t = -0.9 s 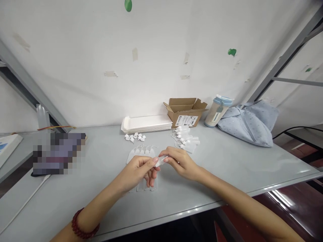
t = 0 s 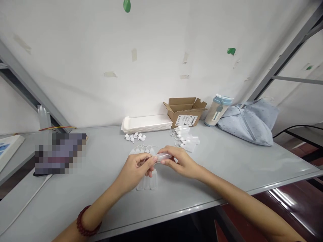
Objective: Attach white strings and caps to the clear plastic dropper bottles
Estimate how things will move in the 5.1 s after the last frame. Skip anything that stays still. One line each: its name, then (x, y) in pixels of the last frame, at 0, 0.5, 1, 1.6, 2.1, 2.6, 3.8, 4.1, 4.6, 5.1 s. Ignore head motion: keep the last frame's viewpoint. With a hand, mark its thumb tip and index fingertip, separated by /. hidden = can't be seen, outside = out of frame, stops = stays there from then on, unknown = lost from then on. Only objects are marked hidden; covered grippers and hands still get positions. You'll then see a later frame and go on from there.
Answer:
clear plastic dropper bottle: (163, 157) (163, 161) (180, 134) (186, 133) (185, 135) (185, 132) (185, 132) (185, 132) hidden hidden
clear plastic dropper bottle: (154, 180) (154, 180) (154, 180) (154, 180) (154, 180) (154, 181) (161, 159) (157, 164) (162, 158) (161, 160)
white nozzle cap: (155, 158) (157, 163) (175, 132) (180, 133) (179, 133) hidden hidden hidden hidden hidden
white nozzle cap: hidden hidden hidden hidden (128, 143) (127, 146) (147, 150) (154, 155) (155, 157) (155, 159)
left hand: (158, 158)/(155, 170) (158, 161)/(153, 175) (129, 141)/(134, 141) (131, 143)/(135, 141) (129, 145)/(132, 143) (127, 147)/(131, 144) (150, 150)/(151, 148) (154, 155)/(156, 152) (156, 157)/(157, 156) (157, 157)/(158, 162)
right hand: (161, 160)/(157, 158) (164, 156)/(168, 166) (180, 132)/(178, 136) (187, 134)/(183, 132) (183, 135)/(181, 132) (158, 188)/(152, 183) (162, 166)/(157, 165) (162, 172)/(156, 175) (164, 157)/(160, 163) (163, 154)/(164, 157)

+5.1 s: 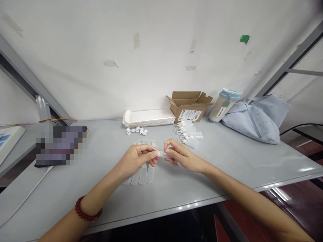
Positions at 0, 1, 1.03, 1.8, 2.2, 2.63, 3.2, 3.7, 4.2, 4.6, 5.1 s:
clear plastic dropper bottle: (165, 155) (167, 154) (167, 154) (168, 154) (166, 151) (165, 149) (165, 152) (166, 150) (179, 131) (192, 122) (193, 129)
white nozzle cap: (158, 154) (161, 153) (160, 154) (160, 155) (157, 153) (157, 152) (159, 154) (157, 151) (170, 131) (184, 120) hidden
left hand: (160, 152)/(160, 156) (162, 154)/(161, 158) (161, 154)/(161, 160) (160, 157)/(162, 158) (158, 149)/(155, 163) (160, 154)/(158, 160) (162, 156)/(155, 167) (157, 148)/(156, 163) (133, 137)/(133, 140) (124, 136)/(130, 129) (126, 137)/(129, 133)
right hand: (166, 149)/(167, 152) (166, 146)/(167, 150) (166, 146)/(167, 150) (166, 146)/(168, 150) (165, 152)/(165, 148) (166, 149)/(162, 150) (167, 150)/(167, 157) (166, 149)/(164, 151) (179, 131)/(175, 133) (190, 124)/(188, 123) (194, 133)/(192, 131)

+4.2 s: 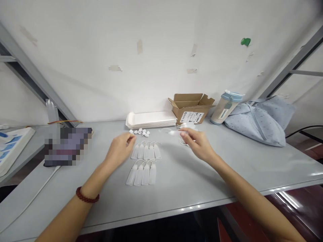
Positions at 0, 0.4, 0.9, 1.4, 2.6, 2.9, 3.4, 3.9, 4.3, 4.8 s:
clear plastic dropper bottle: (181, 134) (193, 125) (195, 131) (192, 131) hidden hidden hidden hidden hidden hidden
clear plastic dropper bottle: (157, 152) (157, 152) (157, 152) (157, 152) (160, 153) (161, 156) (168, 154) (167, 155) (167, 155) (169, 151)
white nozzle cap: (172, 133) (185, 123) hidden hidden hidden hidden hidden hidden hidden hidden
white nozzle cap: hidden (132, 134) (130, 137) (136, 138) (153, 148) (155, 154) (159, 152) (158, 153) (160, 154) (159, 151)
left hand: (135, 139)/(136, 142) (127, 138)/(133, 132) (129, 139)/(132, 136) (136, 140)/(136, 138) (154, 149)/(155, 149) (158, 154)/(158, 157) (159, 155)/(161, 153) (160, 154)/(161, 156) (162, 154)/(163, 156) (160, 149)/(160, 161)
right hand: (181, 134)/(177, 136) (192, 127)/(189, 125) (196, 135)/(194, 133) (172, 147)/(167, 143) (166, 163)/(162, 164) (171, 162)/(169, 164) (169, 154)/(171, 153) (168, 153)/(170, 153) (168, 153)/(171, 154) (167, 153)/(167, 148)

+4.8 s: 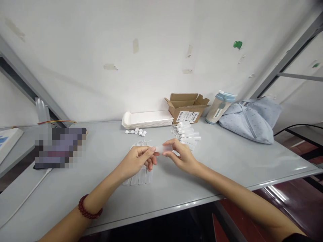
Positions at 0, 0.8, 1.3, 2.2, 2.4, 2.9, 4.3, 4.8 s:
clear plastic dropper bottle: (165, 149) (164, 151) (165, 150) (163, 150) (163, 153) (163, 155) (189, 147) (189, 147)
white nozzle cap: (156, 150) (157, 153) (156, 152) (155, 151) (156, 153) (157, 155) (182, 143) (182, 143)
white nozzle cap: hidden hidden hidden hidden hidden (127, 132) (127, 137) (129, 138)
left hand: (157, 147)/(157, 160) (160, 156)/(159, 160) (158, 152)/(157, 161) (157, 149)/(154, 163) (158, 151)/(152, 165) (157, 158)/(156, 163) (127, 139)/(130, 136) (128, 140)/(131, 139)
right hand: (163, 152)/(164, 147) (165, 146)/(166, 151) (164, 147)/(164, 149) (162, 152)/(159, 151) (163, 152)/(159, 154) (161, 150)/(168, 159) (174, 142)/(171, 139) (155, 187)/(149, 177)

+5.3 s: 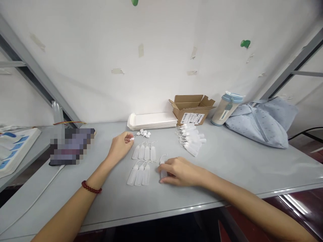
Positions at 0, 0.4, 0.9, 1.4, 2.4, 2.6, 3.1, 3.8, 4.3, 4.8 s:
clear plastic dropper bottle: (164, 171) (163, 156) (162, 161) (162, 162) (166, 151) (166, 151) (166, 150) (165, 153) (168, 151) (170, 157)
white nozzle cap: (132, 139) (140, 139) (156, 148) (156, 151) (157, 150) (158, 153) (157, 151) (158, 152) (162, 150) (163, 157)
left hand: (134, 140)/(133, 137) (143, 140)/(141, 136) (157, 148)/(156, 146) (158, 149)/(156, 147) (159, 152)/(160, 159) (160, 157)/(162, 156) (161, 153)/(159, 160) (160, 150)/(158, 164) (160, 149)/(160, 162) (164, 157)/(161, 164)
right hand: (161, 182)/(159, 173) (161, 166)/(160, 159) (162, 169)/(157, 163) (164, 167)/(159, 166) (170, 146)/(168, 151) (171, 143)/(168, 150) (166, 153)/(165, 149) (165, 152)/(168, 158) (168, 150)/(172, 160) (169, 147)/(176, 160)

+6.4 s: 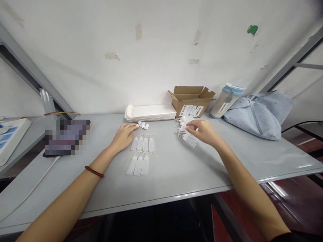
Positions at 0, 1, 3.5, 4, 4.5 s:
white nozzle cap: (138, 126) (135, 130) hidden hidden (128, 109)
right hand: (187, 128)/(186, 129) (197, 138)/(198, 137) (157, 153)/(151, 146) stops

